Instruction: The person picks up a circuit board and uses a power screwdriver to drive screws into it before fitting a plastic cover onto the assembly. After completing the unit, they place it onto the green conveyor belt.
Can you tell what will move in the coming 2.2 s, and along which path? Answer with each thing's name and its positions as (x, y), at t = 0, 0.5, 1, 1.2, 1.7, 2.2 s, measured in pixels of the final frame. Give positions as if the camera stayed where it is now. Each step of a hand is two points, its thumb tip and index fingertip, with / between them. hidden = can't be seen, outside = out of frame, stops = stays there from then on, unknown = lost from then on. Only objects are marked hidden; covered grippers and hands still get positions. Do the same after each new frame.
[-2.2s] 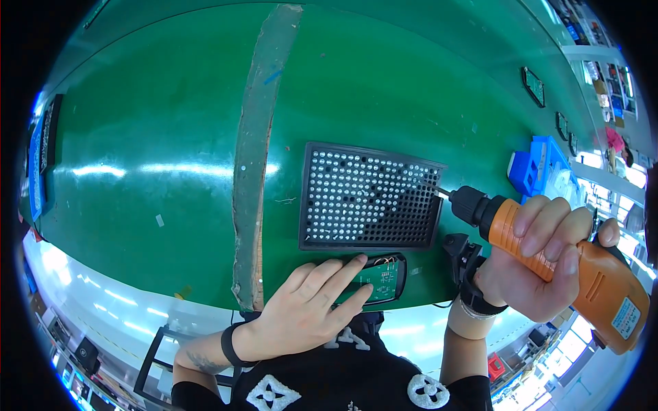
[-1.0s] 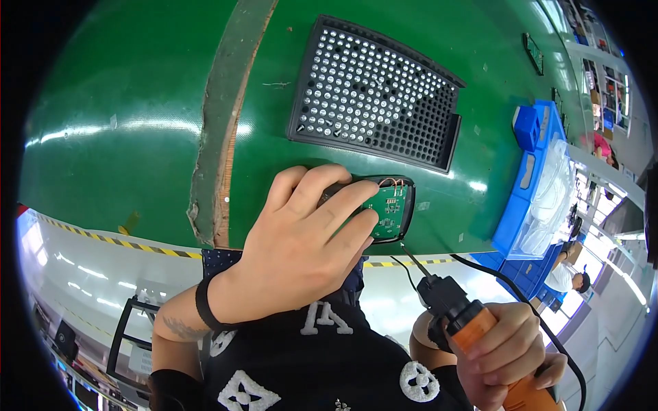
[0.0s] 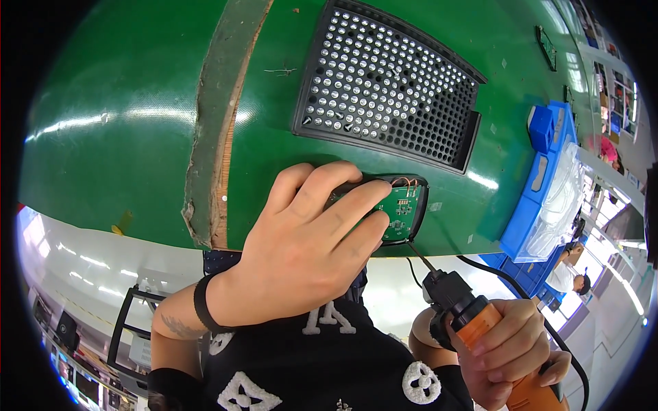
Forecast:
orange power screwdriver: (498, 351) (497, 348) (498, 358) (502, 357) (598, 252) (600, 228)
green circuit board in black housing: (388, 210) (387, 209) (389, 212) (391, 210) (375, 212) hidden
left hand: (353, 239)/(374, 220) (354, 240)/(375, 221) (356, 240)/(375, 223) (356, 239)/(370, 219) (340, 227)/(342, 186) unknown
right hand: (503, 396)/(566, 376) (501, 396)/(565, 377) (486, 397)/(545, 385) (489, 398)/(543, 378) unknown

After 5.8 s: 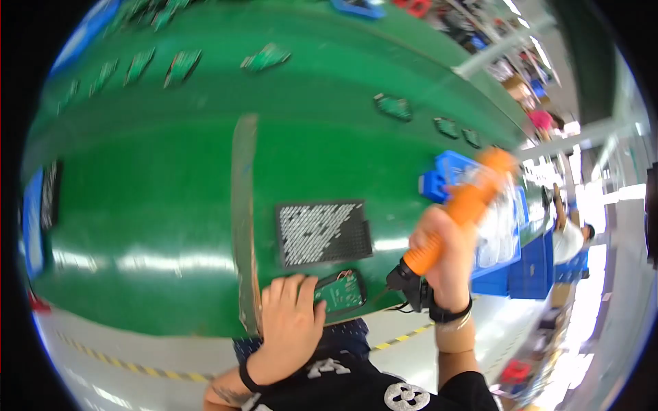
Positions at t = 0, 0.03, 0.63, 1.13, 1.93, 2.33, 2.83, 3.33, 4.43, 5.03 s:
orange power screwdriver: (454, 218) (447, 210) (418, 216) stops
green circuit board in black housing: (336, 293) (337, 293) (322, 285) (350, 283) (393, 324) (381, 308) (376, 310) (390, 305) (365, 228) (285, 37)
clear plastic cover: hidden hidden hidden (466, 211) (395, 327) (381, 308) (375, 310) (390, 305) (365, 228) (285, 37)
green circuit board in black housing: (265, 59) (265, 59) (265, 59) (265, 59) (265, 59) (265, 59) (265, 59) (265, 59) (265, 59) (215, 66)
left hand: (325, 308)/(320, 284) (326, 306)/(321, 281) (337, 302)/(334, 278) (360, 264)/(374, 244) (419, 339)/(427, 298) (405, 319)/(389, 257) (392, 326)/(387, 289) (395, 335)/(392, 311) (360, 245)/(346, 276) (222, 66)/(200, 57)
right hand: (425, 231)/(437, 206) (422, 212)/(433, 194) (473, 198)/(480, 172) (508, 220)/(511, 213) (438, 309)/(442, 308) (389, 346)/(424, 299) (385, 342)/(414, 297) (414, 295)/(416, 273) (420, 297)/(425, 251) (487, 225)/(494, 207)

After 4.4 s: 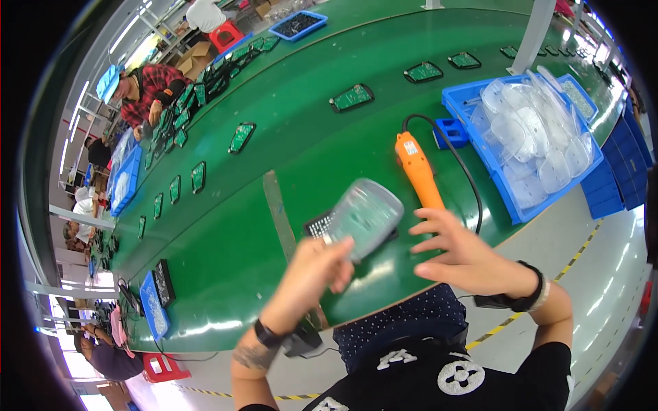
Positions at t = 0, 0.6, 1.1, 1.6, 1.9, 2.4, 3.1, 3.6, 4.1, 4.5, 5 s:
orange power screwdriver: (418, 173) (418, 173) (418, 173) (418, 173) (418, 173) (418, 173) (418, 173) (416, 179) (422, 181) (530, 169) (449, 153)
green circuit board in black housing: (362, 219) (256, 105) (256, 105) (256, 105) (256, 105) (256, 105) (256, 105) (256, 105) (256, 105) (256, 105) hidden
clear plastic cover: (362, 219) (256, 105) (256, 105) (256, 105) (256, 105) (256, 105) (256, 105) (256, 105) (256, 105) (256, 105) hidden
green circuit board in black housing: (242, 138) (237, 149) (259, 190) (395, 263) (388, 277) (383, 282) (396, 290) (271, 150) (250, 138) (238, 137) (214, 149)
clear plastic cover: hidden hidden (514, 139) (406, 284) (395, 281) (389, 289) (398, 289) (271, 150) (250, 138) (238, 137) (214, 149)
green circuit board in black housing: (352, 98) (352, 98) (352, 98) (352, 98) (352, 98) (352, 98) (352, 98) (352, 98) (352, 98) (352, 98) (303, 119)
left hand: (347, 237)/(347, 267) (240, 147)/(223, 150) (257, 182)/(262, 169) (346, 269)/(367, 214) (396, 286)/(369, 222) (328, 259)/(384, 231) (403, 304)/(392, 273) (270, 150)/(266, 139) (334, 121)/(323, 98) (246, 148)/(223, 134) (326, 120)/(319, 106)
right hand: (423, 268)/(420, 216) (524, 143)/(521, 117) (518, 156)/(505, 124) (402, 286)/(404, 241) (397, 279)/(389, 236) (393, 289)/(381, 253) (403, 273)/(397, 255) (427, 218)/(437, 174) (431, 213)/(436, 177) (557, 186)/(546, 129) (464, 131)/(476, 81)

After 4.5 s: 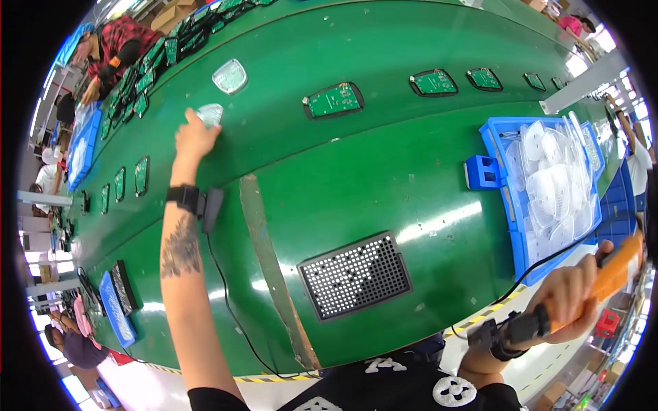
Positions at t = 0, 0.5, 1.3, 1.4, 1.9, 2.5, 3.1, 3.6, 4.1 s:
orange power screwdriver: (581, 293) (536, 273) (437, 264) (441, 261) (451, 299) (444, 372) (441, 367) (419, 366) (435, 306)
green circuit board in black housing: (209, 117) (164, 165) stops
clear plastic cover: (209, 117) (164, 165) stops
green circuit board in black housing: (333, 101) (326, 104) (386, 323) (387, 323) (387, 320) (388, 316) (388, 313) (385, 313) (364, 321)
left hand: (218, 128)/(191, 108) (332, 117)/(327, 95) (380, 346)/(377, 325) stops
right hand: (589, 307)/(598, 237) (569, 273)/(591, 197) (450, 261)/(443, 212) (442, 264)/(461, 196) (464, 331)/(461, 306) outside/(472, 410) outside/(467, 401) outside/(427, 399) (420, 345)/(416, 310)

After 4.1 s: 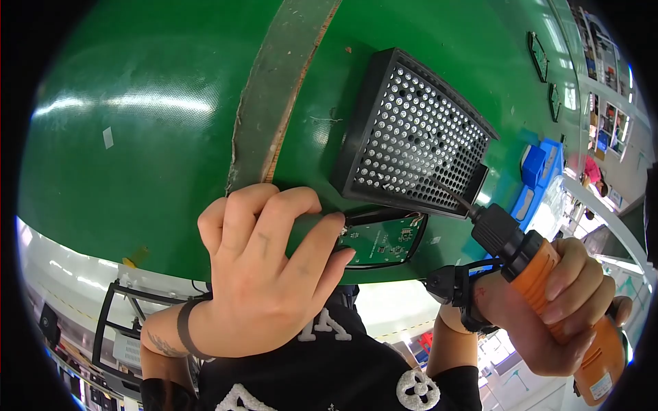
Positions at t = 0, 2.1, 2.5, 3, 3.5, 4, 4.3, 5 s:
orange power screwdriver: (555, 298) (502, 335) (517, 365) (559, 330) (599, 265) (589, 254) (586, 245) (578, 247)
green circuit board in black housing: (378, 239) hidden (411, 234) outside outside hidden hidden hidden
green circuit board in black housing: (538, 57) (538, 57) (538, 57) (538, 57) (531, 47) (393, 246) (392, 232) (399, 232)
right hand: (578, 349)/(614, 317) (515, 404)/(587, 379) outside (564, 353)/(587, 334) (598, 278)/(626, 261) (597, 260)/(620, 245) (594, 254)/(620, 239) (586, 274)/(615, 254)

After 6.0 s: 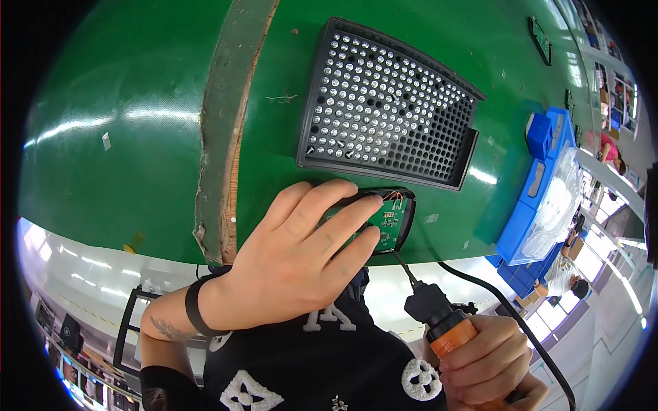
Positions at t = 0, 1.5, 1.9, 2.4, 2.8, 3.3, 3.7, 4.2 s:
orange power screwdriver: (465, 354) (523, 353) (465, 347) (472, 347) (454, 340) (424, 363) (577, 365) (614, 287)
green circuit board in black housing: (379, 221) (369, 221) (362, 216) (370, 214) (361, 212) (361, 219) (388, 251) hidden
left hand: (344, 252)/(367, 233) (325, 241)/(326, 204) (326, 238)/(330, 200) (329, 238)/(334, 199) (326, 237)/(330, 197) (328, 235)/(333, 203) (357, 238)/(357, 213) unknown
right hand: outside outside/(580, 397) unknown

